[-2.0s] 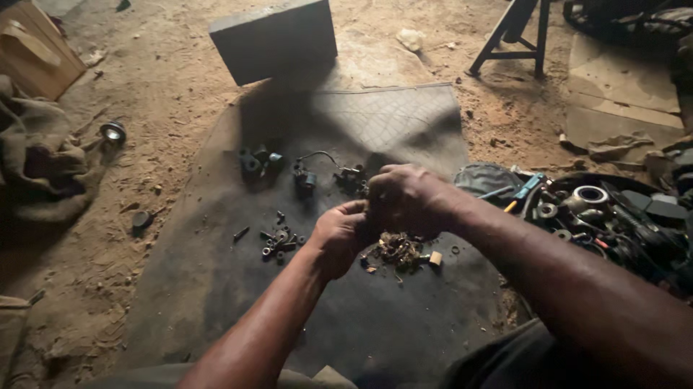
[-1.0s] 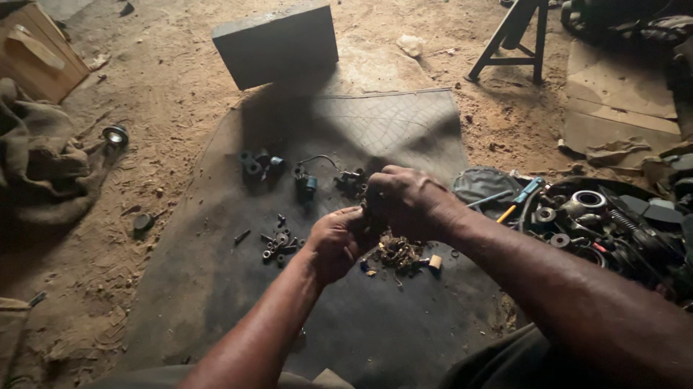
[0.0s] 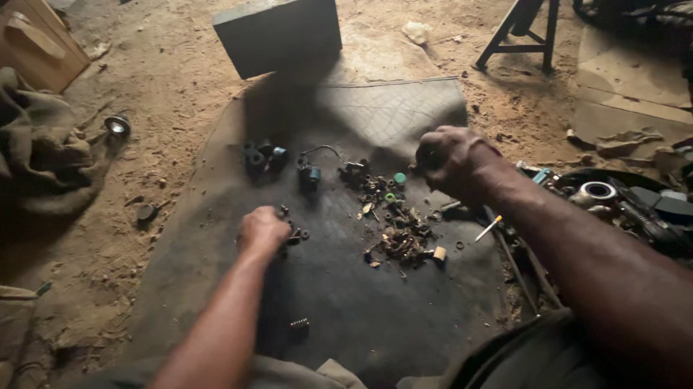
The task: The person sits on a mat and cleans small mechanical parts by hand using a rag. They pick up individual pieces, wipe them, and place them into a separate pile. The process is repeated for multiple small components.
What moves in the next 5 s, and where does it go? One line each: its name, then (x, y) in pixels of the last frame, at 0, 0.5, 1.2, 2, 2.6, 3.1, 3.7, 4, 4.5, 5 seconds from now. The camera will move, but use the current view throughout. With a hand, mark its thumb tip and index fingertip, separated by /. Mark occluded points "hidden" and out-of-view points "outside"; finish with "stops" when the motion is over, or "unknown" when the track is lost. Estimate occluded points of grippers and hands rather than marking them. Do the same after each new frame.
dark greasy wad with metal bits: (429, 158) (409, 173) (368, 206) (379, 203) (473, 149) (466, 139) (455, 144) (454, 141) (451, 143) (384, 199)
left hand: (283, 225)/(278, 217) (367, 257)/(358, 248) (365, 210)/(378, 213) (381, 221)/(383, 206) (288, 231)/(286, 224) (404, 265)/(427, 251) (381, 250)/(390, 233) (378, 250)/(378, 235) (387, 252)/(382, 243) (383, 213)/(388, 206)
right hand: (419, 173)/(422, 168) (411, 185)/(405, 180) (368, 219)/(361, 210) (380, 223)/(373, 208) (472, 162)/(468, 150) (470, 156)/(473, 150) (461, 152)/(451, 144) (462, 149)/(453, 143) (458, 155)/(447, 147) (384, 204)/(380, 197)

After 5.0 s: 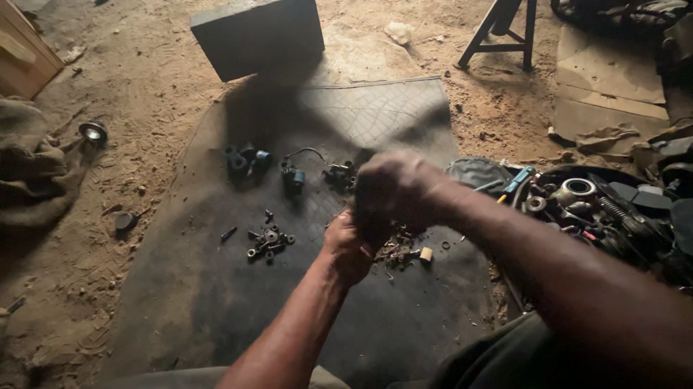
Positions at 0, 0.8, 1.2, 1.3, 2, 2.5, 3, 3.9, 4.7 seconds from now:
dark greasy wad with metal bits: (368, 197) (398, 179) (426, 153) (428, 148) (417, 148) (416, 156) (359, 206) (370, 199) (358, 203)
left hand: (369, 211)/(374, 204) (373, 205)/(377, 205) (313, 198)/(302, 190) (277, 212)/(269, 207) (356, 251)/(356, 243) (366, 243)/(359, 238) (367, 210)/(373, 206) (360, 201)/(364, 196) (362, 203)/(371, 201)
right hand: (369, 202)/(365, 194) (397, 200)/(388, 194) (426, 180)/(416, 164) (422, 167)/(424, 160) (422, 166)/(413, 160) (419, 172)/(413, 168) (359, 219)/(355, 206) (364, 214)/(369, 201) (367, 217)/(359, 198)

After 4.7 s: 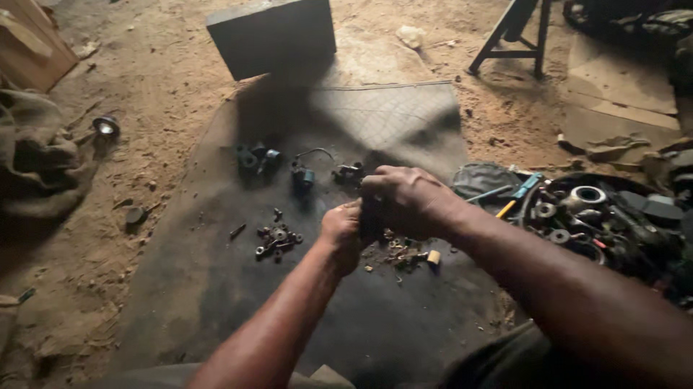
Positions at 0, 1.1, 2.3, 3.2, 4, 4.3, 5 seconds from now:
dark greasy wad with metal bits: (371, 202) (422, 161) (413, 167) (407, 178) (407, 190) (399, 187) (430, 157)
left hand: (375, 203)/(383, 201) (364, 233)/(365, 226) (376, 219)/(371, 206) (374, 203)/(375, 194) (375, 210)/(376, 197) (373, 212)/(365, 199) (375, 220)/(378, 205)
right hand: (380, 217)/(373, 198) (422, 178)/(420, 167) (405, 185)/(409, 179) (404, 196)/(399, 193) (415, 202)/(414, 210) (396, 191)/(395, 194) (432, 175)/(419, 164)

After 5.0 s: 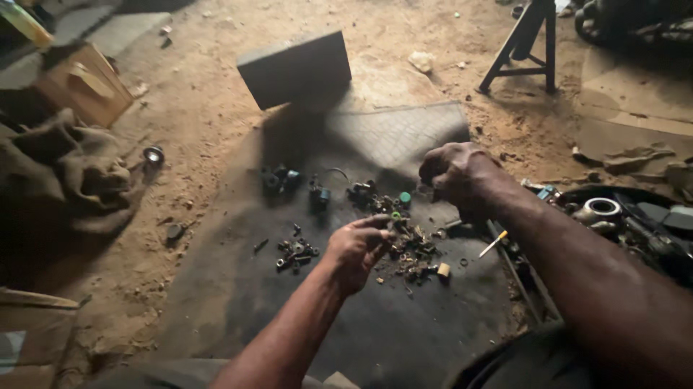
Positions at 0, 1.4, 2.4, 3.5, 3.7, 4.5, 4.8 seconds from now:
dark greasy wad with metal bits: (431, 173) (452, 168) (434, 171) (399, 198) (373, 215) (383, 191) (414, 166)
small dark metal fastener: hidden hidden hidden (368, 232) (362, 233) (327, 228) (295, 240)
left hand: (383, 232)/(387, 218) (305, 238)/(304, 231) (360, 222)/(365, 214) (363, 235)/(367, 226) (366, 231)/(368, 224) (329, 223)/(328, 219) (300, 239)/(296, 233)
right hand: (433, 189)/(422, 179) (450, 177)/(440, 172) (442, 176)/(426, 167) (380, 210)/(386, 206) (372, 231)/(374, 220) (374, 200)/(372, 189) (408, 177)/(411, 170)

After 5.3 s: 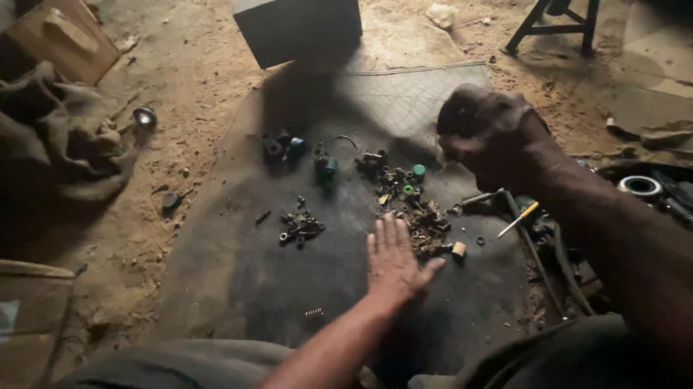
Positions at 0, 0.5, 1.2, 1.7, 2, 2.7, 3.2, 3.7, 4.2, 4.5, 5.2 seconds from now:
dark greasy wad with metal bits: (454, 124) (483, 103) (451, 121) (381, 201) (417, 162) (431, 175) (399, 188) (394, 196) (440, 168) (448, 153) (498, 107)
left hand: (438, 260)/(393, 218) (369, 222)/(364, 219) (368, 213)/(362, 212) (375, 211)/(367, 204) (379, 213)/(363, 200) (379, 207)/(361, 189) (389, 209)/(387, 182) (378, 196)/(383, 200) (300, 208)/(293, 208) (300, 205)/(291, 200) (389, 195)/(379, 186)
right hand: (448, 149)/(449, 134) (475, 127)/(480, 113) (443, 141)/(444, 133) (390, 222)/(383, 205) (408, 189)/(399, 176) (414, 196)/(411, 187) (390, 201)/(395, 197) (388, 208)/(396, 200) (432, 175)/(441, 181) (440, 162)/(444, 164) (476, 125)/(479, 123)

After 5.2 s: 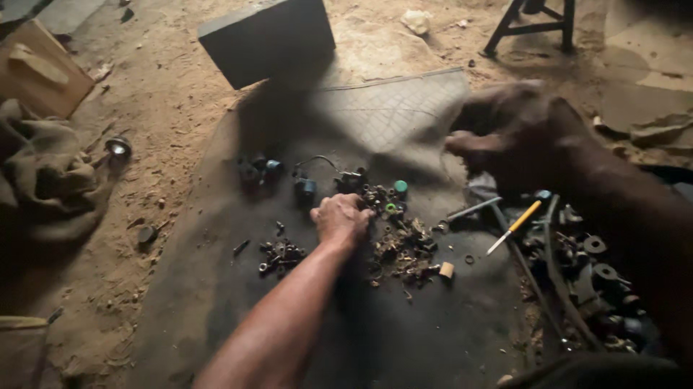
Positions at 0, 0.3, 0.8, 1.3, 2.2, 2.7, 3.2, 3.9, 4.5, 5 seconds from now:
dark greasy wad with metal bits: (468, 124) (438, 136) (350, 209) (389, 194) (359, 209) (351, 214) (336, 218) (346, 220) (348, 200) (418, 125)
small metal bolt: hidden hidden hidden (343, 224) (348, 220) (345, 219) (343, 226) (342, 222) (342, 214) (271, 221)
left hand: (372, 212)/(361, 203) (356, 205)/(356, 203) (336, 212)/(345, 216) (336, 219)/(346, 218) (340, 220)/(344, 209) (341, 218)/(351, 214) (346, 228)/(350, 218) (338, 220)/(348, 215) (329, 208)/(338, 214) (271, 215)/(268, 206)
right hand: (445, 145)/(450, 142) (421, 150)/(427, 151) (357, 219)/(355, 210) (369, 205)/(369, 201) (362, 229)/(352, 217) (352, 225)/(350, 221) (338, 227)/(339, 219) (344, 221)/(335, 214) (350, 214)/(350, 205) (419, 137)/(419, 133)

